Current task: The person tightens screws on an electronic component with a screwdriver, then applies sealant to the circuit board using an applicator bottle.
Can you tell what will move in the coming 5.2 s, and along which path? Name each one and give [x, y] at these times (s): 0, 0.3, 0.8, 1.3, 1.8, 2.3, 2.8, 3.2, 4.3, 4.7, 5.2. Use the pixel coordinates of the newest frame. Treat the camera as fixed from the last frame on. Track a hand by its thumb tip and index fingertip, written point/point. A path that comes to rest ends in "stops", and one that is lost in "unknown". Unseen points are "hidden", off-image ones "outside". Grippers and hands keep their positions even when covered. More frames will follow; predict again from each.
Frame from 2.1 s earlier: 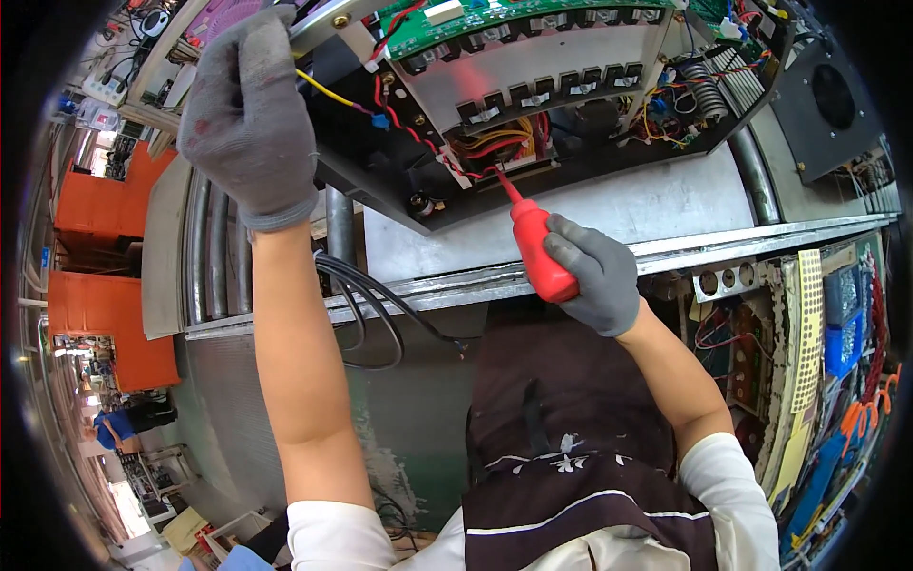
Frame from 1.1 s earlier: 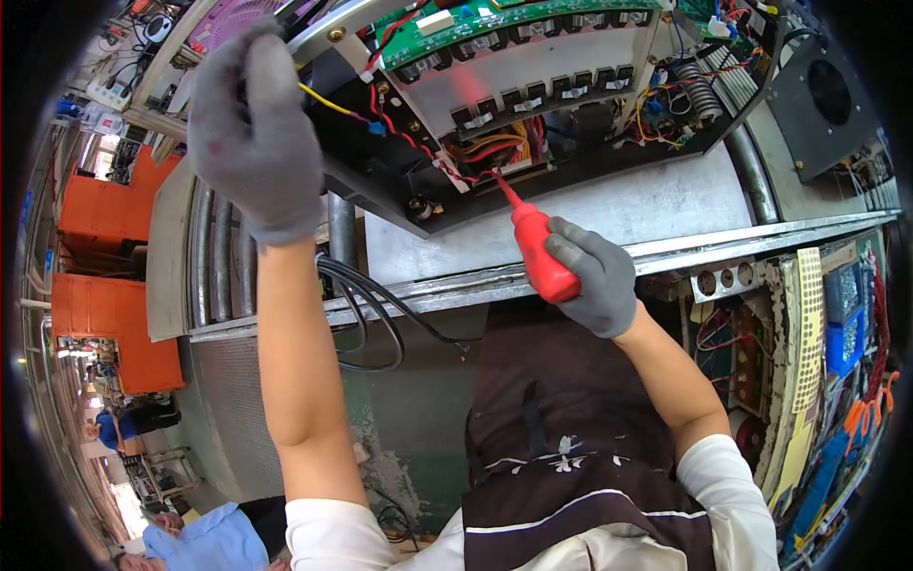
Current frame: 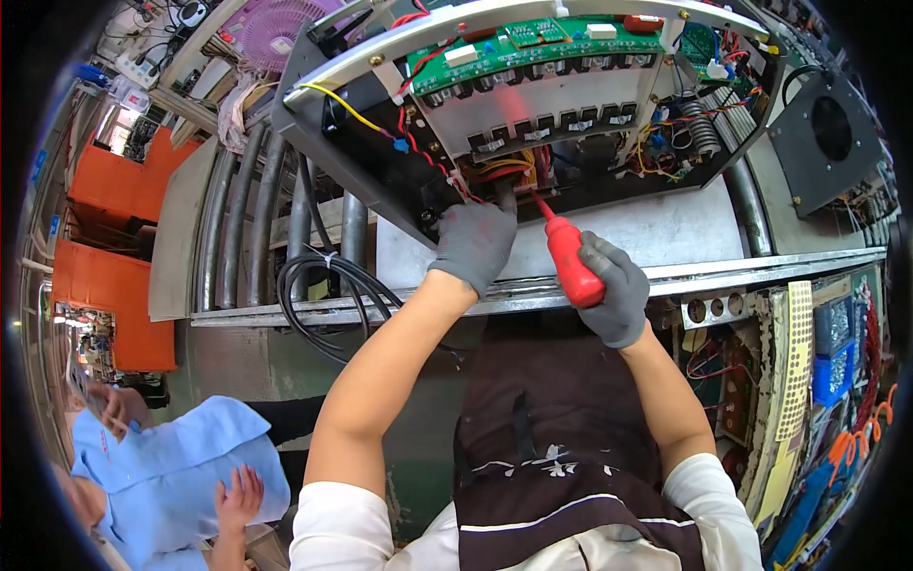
red applicator bottle: [572, 260] [576, 257] [602, 214] [610, 232] [616, 235] [614, 233] [613, 234] [609, 217] [614, 213] [607, 200] [607, 206]
left hand: [487, 223]/[497, 187] [490, 232]/[494, 190] [331, 145]/[280, 107] [326, 116]/[305, 78] [317, 118]/[297, 81] [310, 120]/[297, 84] [316, 115]/[301, 79] [306, 113]/[294, 74] [619, 275]/[650, 244] [294, 108]/[286, 76] [289, 121]/[268, 87]
right hand: [572, 273]/[583, 245] [576, 272]/[592, 246] [618, 252]/[653, 230] [688, 146]/[718, 151] [683, 140]/[709, 153] [713, 147]/[745, 163] [681, 137]/[723, 167] [682, 132]/[720, 121] [604, 222]/[630, 204] [594, 211]/[626, 188] [592, 224]/[625, 194]

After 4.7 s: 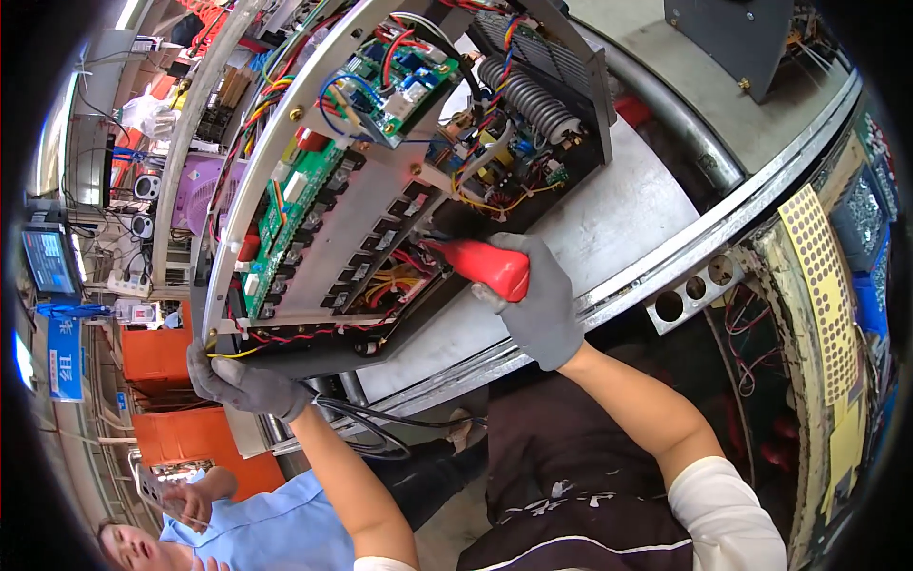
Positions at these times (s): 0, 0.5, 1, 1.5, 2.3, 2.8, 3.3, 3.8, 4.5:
red applicator bottle: [485, 266] [487, 273] [470, 273] [500, 310] [449, 231] [438, 258] [449, 317] [461, 312] [482, 253]
left hand: [211, 364]/[197, 341] [217, 366]/[195, 348] [219, 364]/[196, 345] [223, 351]/[201, 334] [217, 345]/[197, 333] [210, 366]/[194, 348] [214, 373]/[194, 352] [221, 368]/[197, 349] [230, 355]/[205, 335]
right hand: [476, 285]/[501, 239] [482, 297]/[500, 249] [470, 297]/[485, 250] [493, 327]/[515, 275] [429, 242]/[463, 207] [419, 277]/[438, 226] [465, 334]/[440, 293] [470, 332]/[457, 291] [476, 264]/[500, 211]

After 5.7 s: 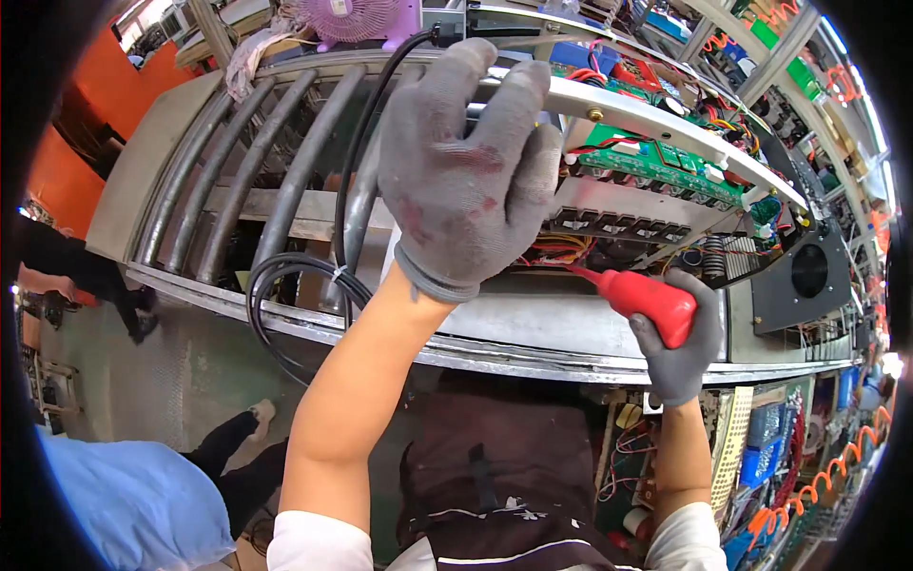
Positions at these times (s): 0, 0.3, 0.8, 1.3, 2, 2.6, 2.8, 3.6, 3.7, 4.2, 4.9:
red applicator bottle: [645, 301] [603, 274] [597, 260] [589, 269] [584, 269] [568, 263] [503, 270] [654, 337] [682, 357] [700, 290] [686, 286]
left hand: [536, 120]/[546, 74] [558, 106]/[568, 76] [557, 136]/[554, 77] [582, 139]/[571, 89] [547, 123]/[545, 69] [542, 129]/[537, 66] [501, 114]/[517, 66] [405, 99]/[434, 42] [402, 100]/[417, 48] [680, 226]/[657, 211] [672, 213]/[654, 195]
right hand: [628, 312]/[674, 274] [585, 285]/[616, 242] [566, 267]/[590, 221] [571, 277]/[598, 234] [567, 278]/[587, 233] [553, 272]/[558, 226] [521, 266]/[521, 250] [687, 343]/[666, 322] [714, 365]/[685, 343] [719, 296]/[693, 284] [706, 289]/[680, 274]

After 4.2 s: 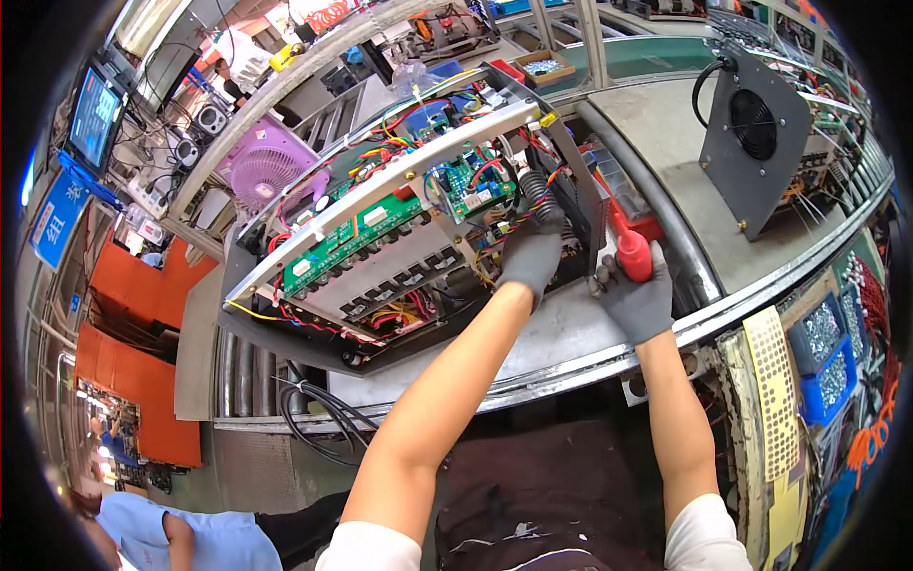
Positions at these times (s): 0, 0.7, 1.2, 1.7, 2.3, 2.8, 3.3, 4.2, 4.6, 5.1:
red applicator bottle: [631, 250] [614, 256] [612, 257] [622, 259] [621, 265] [634, 333] [581, 305] [540, 302] [609, 292] [610, 320]
open electronic chassis with circuit boards: [407, 243] [407, 243] [407, 243] [386, 253] [393, 255] [398, 243] stops
left hand: [556, 211]/[538, 209] [547, 203]/[532, 196] [549, 196]/[522, 192] [515, 441]/[519, 424] [242, 292]/[236, 277] stops
right hand: [659, 241]/[618, 251] [641, 243]/[599, 249] [635, 242]/[599, 254] [647, 243]/[602, 249] [648, 256]/[600, 260] [662, 314]/[620, 327] [579, 307]/[613, 271] [530, 311]/[547, 274] [630, 280]/[619, 272] [641, 305]/[613, 303]

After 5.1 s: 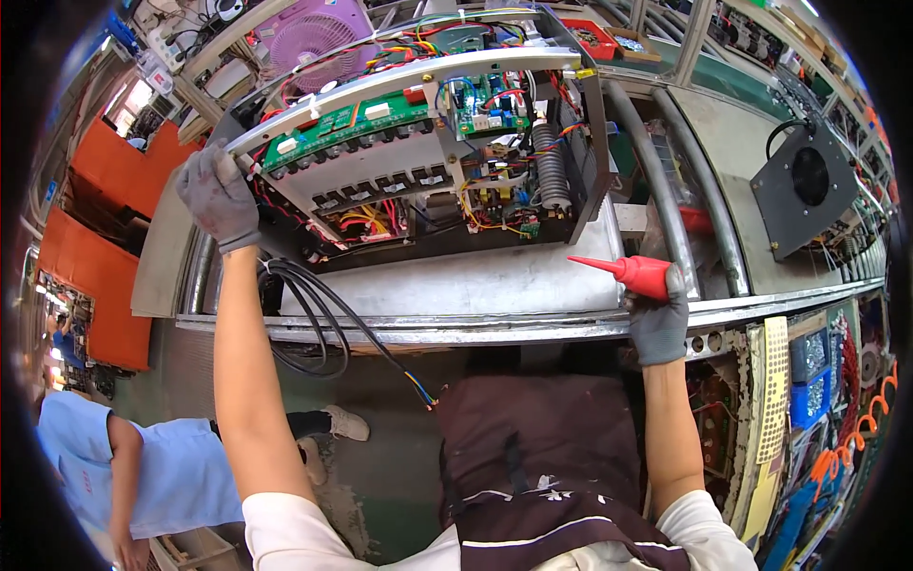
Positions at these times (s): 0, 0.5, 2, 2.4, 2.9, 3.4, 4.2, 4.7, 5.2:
red applicator bottle: [642, 276] [614, 276] [569, 267] [575, 272] [624, 295] [595, 288] [595, 281] [585, 279] [577, 275]
open electronic chassis with circuit boards: [411, 154] [397, 156] [380, 149] [381, 158] [403, 167] [454, 164] [474, 148] stops
left hand: [226, 150]/[223, 140] [211, 161]/[209, 150] [196, 153]/[195, 152] [202, 149]/[198, 144] [234, 140]/[221, 124] [271, 115]/[256, 101] [268, 109]/[258, 97] [270, 112]/[262, 100] [271, 115]/[264, 103]
right hand: [678, 268]/[646, 260] [614, 279]/[637, 264] [552, 274]/[593, 256] [559, 280]/[597, 260] [612, 302]/[651, 289] [586, 297]/[611, 284] [598, 292]/[609, 278] [587, 296]/[589, 278] [578, 296]/[578, 274]

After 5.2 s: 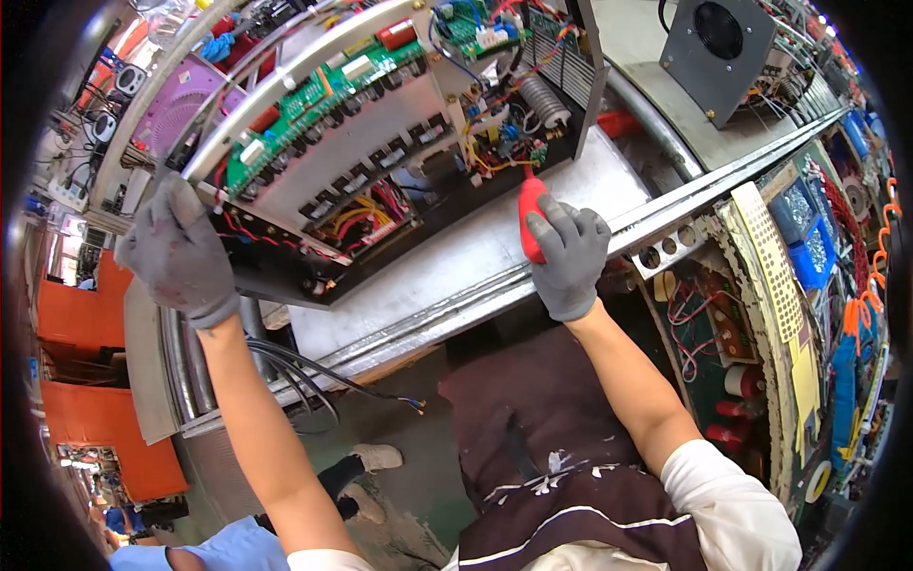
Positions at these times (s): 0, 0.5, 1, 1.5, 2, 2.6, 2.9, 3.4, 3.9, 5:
red applicator bottle: [532, 218] [526, 222] [538, 224] [607, 218] [612, 164] [574, 174] [563, 159] [548, 166] [560, 160] [564, 162]
left hand: [181, 182]/[172, 175] [180, 179]/[175, 177] [180, 183]/[172, 181] [182, 180]/[177, 182] [158, 228]/[153, 209] [144, 257]/[143, 237] [145, 249]/[142, 231] [149, 247]/[139, 234] [140, 257]/[140, 237] [146, 252]/[141, 235]
right hand: [542, 238]/[532, 216] [533, 240]/[525, 217] [546, 248]/[538, 225] [641, 219]/[614, 202] [617, 165]/[639, 139] [531, 191]/[549, 152] [525, 181]/[544, 134] [521, 189]/[543, 137] [530, 178]/[553, 135] [530, 180]/[539, 126]

